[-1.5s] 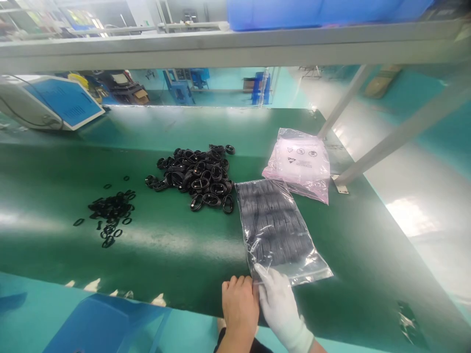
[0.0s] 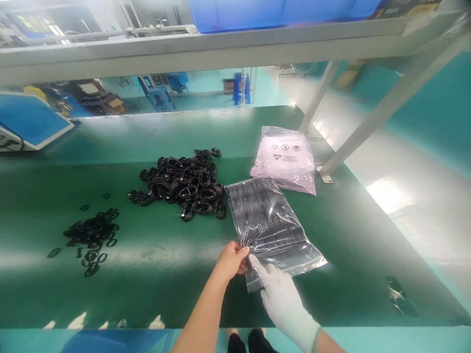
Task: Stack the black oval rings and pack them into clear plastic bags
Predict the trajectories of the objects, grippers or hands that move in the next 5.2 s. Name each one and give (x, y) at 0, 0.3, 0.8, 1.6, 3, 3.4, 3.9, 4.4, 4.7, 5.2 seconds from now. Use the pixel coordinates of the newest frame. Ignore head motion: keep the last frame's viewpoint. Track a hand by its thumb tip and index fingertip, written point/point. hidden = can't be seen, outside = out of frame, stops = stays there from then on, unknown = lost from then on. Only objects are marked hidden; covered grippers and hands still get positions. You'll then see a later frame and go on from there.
left hand: (250, 246)/(244, 253) (243, 255)/(239, 269) (250, 275)/(249, 295) (245, 265)/(243, 259) (291, 262)/(298, 233) (304, 260)/(310, 232) (292, 253)/(300, 229) unknown
right hand: (273, 288)/(252, 257) (274, 290)/(254, 264) (273, 287)/(262, 254) (283, 283)/(269, 263) (294, 275)/(287, 258) (298, 275)/(293, 256) (294, 275)/(294, 254) (319, 257)/(322, 262) (311, 259)/(320, 260) (318, 259)/(326, 262)

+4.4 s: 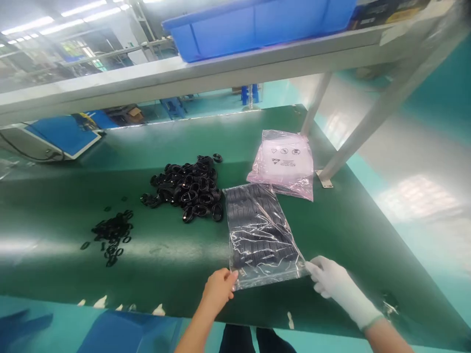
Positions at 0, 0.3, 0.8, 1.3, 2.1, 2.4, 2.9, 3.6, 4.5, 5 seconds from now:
right hand: (307, 264)/(311, 269) (299, 265)/(309, 267) (306, 266)/(314, 270) (319, 255)/(321, 258) unknown

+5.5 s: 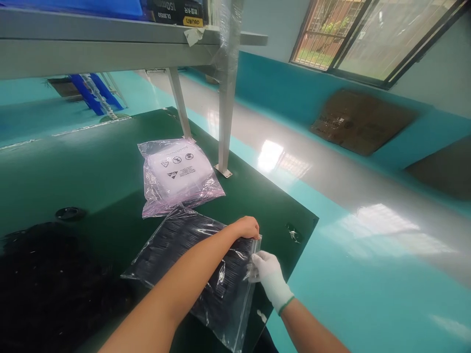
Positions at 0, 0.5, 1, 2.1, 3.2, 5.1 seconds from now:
clear zip bag filled with black rings: (200, 270) (202, 267) (206, 262) (208, 259) (201, 272) hidden
left hand: (258, 239)/(257, 239) (259, 240)/(257, 239) (259, 241)/(258, 240) (260, 241)/(258, 240) (260, 241)/(258, 240) (194, 211)/(192, 203)

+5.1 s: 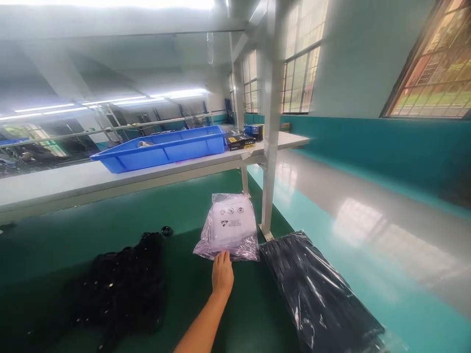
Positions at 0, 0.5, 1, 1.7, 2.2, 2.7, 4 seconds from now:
empty clear plastic bag: (230, 230) (228, 253) outside outside outside (213, 345) (210, 352)
left hand: (231, 262)/(232, 254) (203, 297)/(208, 291) (116, 333)/(129, 328) outside outside outside (203, 326)/(207, 327)

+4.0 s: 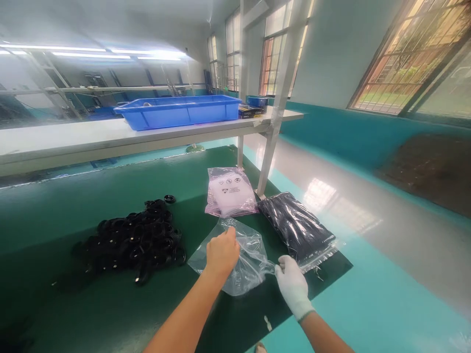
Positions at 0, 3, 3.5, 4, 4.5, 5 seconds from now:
empty clear plastic bag: (234, 257) hidden (252, 281) (254, 273) (258, 287) (263, 265)

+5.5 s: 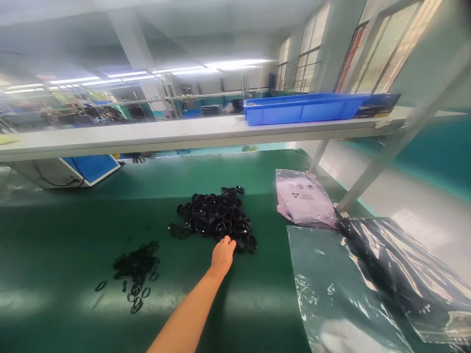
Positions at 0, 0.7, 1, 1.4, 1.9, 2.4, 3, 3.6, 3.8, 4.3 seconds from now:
stack of black oval rings: (229, 240) (238, 262) (242, 262) (253, 266) (238, 265) (212, 280) (226, 272) (252, 271) (251, 272) (248, 278)
black oval ring: hidden hidden hidden hidden (236, 250) (236, 250) (236, 250) (229, 276) (230, 278) (235, 280)
left hand: (232, 250)/(236, 252) (233, 262)/(241, 247) (237, 260)/(249, 254) (241, 267)/(252, 252) (227, 274)/(233, 260) (204, 275)/(214, 272) (220, 267)/(230, 265) (222, 270)/(234, 266) (222, 282)/(235, 263) (231, 297)/(237, 267)
right hand: (314, 308)/(306, 313) (239, 267)/(238, 254) (237, 268)/(238, 256) (250, 278)/(247, 258) (240, 267)/(235, 254) (197, 302)/(203, 276) (220, 281)/(220, 270) (245, 277)/(250, 271) (252, 281)/(255, 268) (247, 277)/(249, 271)

